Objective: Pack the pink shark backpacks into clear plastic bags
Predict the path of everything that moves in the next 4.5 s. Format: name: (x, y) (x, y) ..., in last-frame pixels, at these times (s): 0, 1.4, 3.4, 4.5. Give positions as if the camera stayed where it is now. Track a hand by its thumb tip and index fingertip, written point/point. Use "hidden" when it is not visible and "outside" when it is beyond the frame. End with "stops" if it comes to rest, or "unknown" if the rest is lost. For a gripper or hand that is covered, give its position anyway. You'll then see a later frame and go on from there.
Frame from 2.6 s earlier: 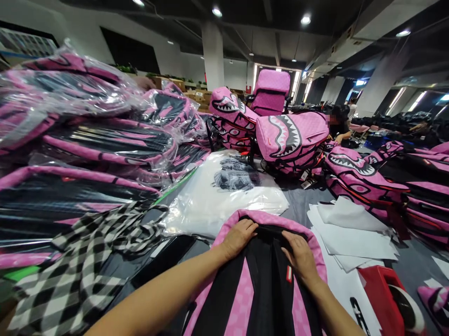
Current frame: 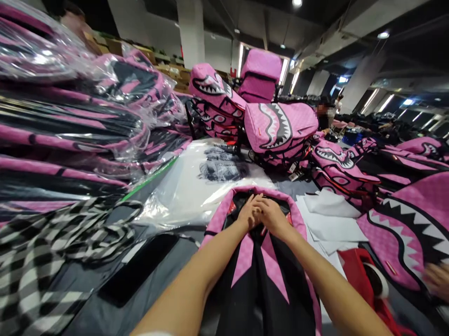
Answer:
pink shark backpack: (260, 266) (256, 268) (253, 224) (258, 306)
clear plastic bag: hidden hidden (227, 156) (231, 247)
left hand: (265, 213)/(269, 203) (258, 278)/(267, 260) (263, 236)/(267, 222) (184, 298)/(179, 306)

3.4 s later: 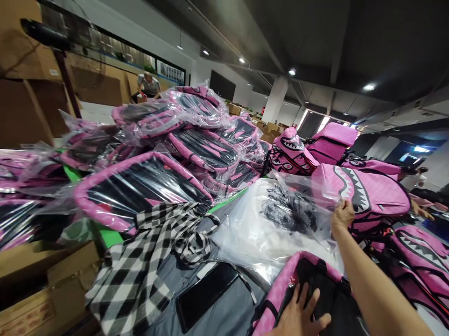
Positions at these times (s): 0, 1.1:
pink shark backpack: (309, 303) outside
clear plastic bag: (298, 207) outside
left hand: outside/(334, 316) outside
right hand: (339, 194)/(333, 198) (308, 306)/(306, 320)

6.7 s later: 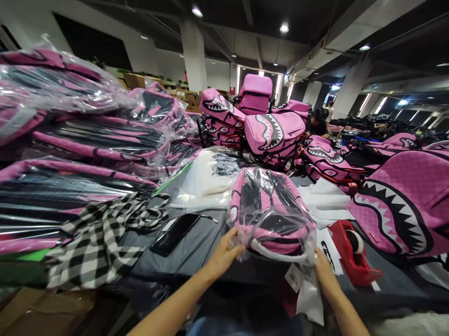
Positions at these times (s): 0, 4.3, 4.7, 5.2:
pink shark backpack: (270, 213) (265, 228) stops
clear plastic bag: (270, 215) (260, 241) (261, 235) (260, 243)
left hand: (244, 247)/(240, 243) (329, 263)/(325, 262) (328, 292)/(324, 272) (315, 288)/(327, 267)
right hand: (308, 251)/(300, 250) (332, 299)/(332, 288) (333, 283)/(329, 266) (345, 276)/(342, 273)

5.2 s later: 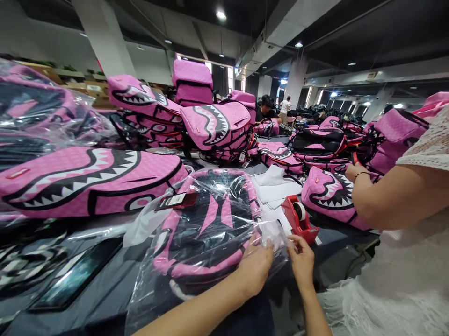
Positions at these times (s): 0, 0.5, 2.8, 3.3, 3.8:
pink shark backpack: (213, 222) (216, 223) (214, 227) (230, 213) (218, 197)
clear plastic bag: (207, 241) (216, 241) (223, 244) (240, 222) (227, 218)
left hand: (267, 263)/(277, 240) (272, 264)/(281, 248) (163, 258)/(151, 253) (208, 238)/(201, 212) (149, 262)/(159, 252)
right hand: (289, 242)/(289, 240) (305, 256)/(306, 251) (249, 267)/(239, 275) unknown

